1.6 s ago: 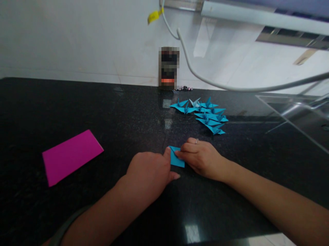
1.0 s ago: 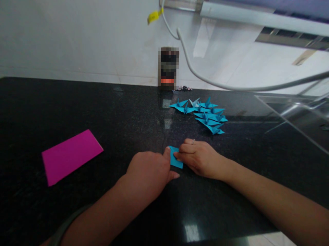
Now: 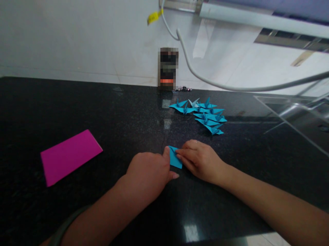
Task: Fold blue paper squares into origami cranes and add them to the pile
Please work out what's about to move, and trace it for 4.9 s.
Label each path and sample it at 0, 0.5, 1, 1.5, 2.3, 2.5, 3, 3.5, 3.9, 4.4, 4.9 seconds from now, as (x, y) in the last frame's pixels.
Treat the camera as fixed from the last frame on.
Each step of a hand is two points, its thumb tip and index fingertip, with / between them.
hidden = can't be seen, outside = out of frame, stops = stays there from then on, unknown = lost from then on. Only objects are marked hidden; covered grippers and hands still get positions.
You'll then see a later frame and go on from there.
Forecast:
left hand: (175, 172)/(167, 150) (175, 172)/(168, 152) (175, 172)/(168, 152) (174, 175)/(168, 153) (174, 175)/(170, 154) (174, 176)/(169, 155) (174, 176)/(169, 154) (172, 175)/(174, 156) (174, 176)/(172, 153) (173, 174)/(168, 143) (175, 176)/(169, 151)
right hand: (179, 158)/(176, 156) (178, 161)/(179, 161) (177, 162)/(177, 161) (182, 158)/(181, 159) (180, 161)/(180, 161) (180, 160)/(180, 162) (180, 166)/(179, 164) (180, 169)/(178, 164) (180, 171)/(178, 165) (180, 171)/(178, 165) (182, 159)/(180, 152)

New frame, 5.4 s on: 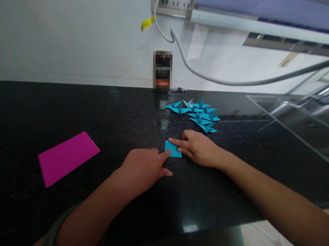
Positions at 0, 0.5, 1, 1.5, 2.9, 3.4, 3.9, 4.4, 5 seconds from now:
left hand: (169, 172)/(170, 154) (165, 157)/(170, 153) (165, 152)/(168, 153) (166, 154)/(169, 153) (167, 155)/(169, 153) (166, 156)/(169, 153) (169, 161)/(168, 154) (169, 158)/(168, 153) (164, 151)/(166, 151)
right hand: (179, 149)/(170, 139) (184, 156)/(178, 153) (181, 150)/(178, 153) (177, 147)/(178, 149) (172, 144)/(173, 146) (171, 145)/(173, 146) (171, 144)/(172, 145) (173, 144)/(174, 146) (174, 151)/(173, 152)

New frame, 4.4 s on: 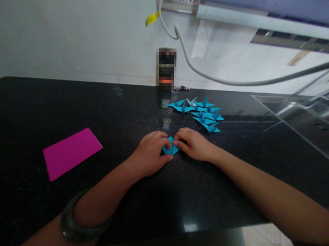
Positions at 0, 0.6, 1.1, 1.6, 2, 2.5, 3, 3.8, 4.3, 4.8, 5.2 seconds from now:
folded blue paper square: (171, 146) (170, 145) (170, 145) (170, 145) (169, 145) (167, 145) (166, 146) (174, 149) (171, 138) stops
left hand: (171, 157)/(170, 151) (166, 149)/(168, 149) (166, 153)/(168, 150) (166, 153)/(168, 150) (166, 153)/(167, 150) (167, 153)/(168, 150) (165, 153)/(169, 145) (165, 148)/(169, 122) (167, 128)/(170, 128) (173, 133)/(175, 137) (174, 134)/(175, 140)

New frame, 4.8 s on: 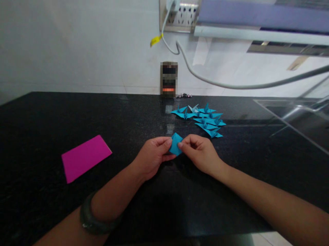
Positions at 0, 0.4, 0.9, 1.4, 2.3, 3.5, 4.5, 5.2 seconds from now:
left hand: (176, 139)/(178, 143) (177, 139)/(178, 145) (177, 139)/(176, 147) (177, 139)/(176, 145) (175, 138)/(174, 148) (177, 143)/(175, 147) (179, 148)/(178, 153) (179, 143)/(176, 153)
right hand: (179, 144)/(185, 150) (177, 145)/(183, 151) (175, 147)/(181, 152) (174, 148)/(179, 152) (175, 144)/(180, 148) (177, 142)/(180, 141) (180, 137)/(186, 149) (178, 139)/(185, 148)

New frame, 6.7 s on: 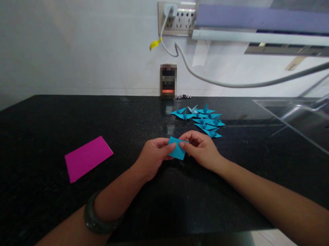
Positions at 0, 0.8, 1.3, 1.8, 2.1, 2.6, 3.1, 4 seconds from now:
left hand: (177, 144)/(179, 145) (174, 141)/(177, 140) (175, 141)/(177, 142) (174, 142)/(177, 143) (178, 144)/(175, 146) (177, 142)/(174, 143) (176, 141)/(173, 143) (172, 135)/(177, 148)
right hand: (178, 144)/(180, 142) (182, 143)/(177, 138) (186, 151)/(173, 146) (186, 153)/(172, 150) (183, 157)/(173, 155) (176, 152)/(180, 152) (178, 148)/(179, 151) (180, 146)/(181, 152)

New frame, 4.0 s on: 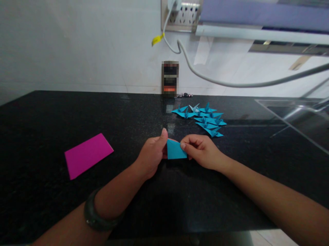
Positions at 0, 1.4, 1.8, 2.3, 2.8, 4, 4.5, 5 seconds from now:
folded blue paper square: (176, 149) (180, 137) (180, 137) (180, 137) (181, 142) (178, 153) (176, 157) (177, 159)
left hand: (174, 133)/(178, 146) (178, 141)/(184, 136) (179, 141)/(185, 137) (182, 143)/(186, 136) (180, 143)/(177, 139) (180, 143)/(177, 149) (182, 146)/(177, 149) (181, 153)/(175, 140)
right hand: (181, 145)/(182, 151) (186, 139)/(186, 141) (185, 138)/(185, 143) (186, 139)/(186, 144) (180, 142)/(182, 134) (173, 156)/(181, 159) (174, 156)/(182, 158) (176, 148)/(178, 150)

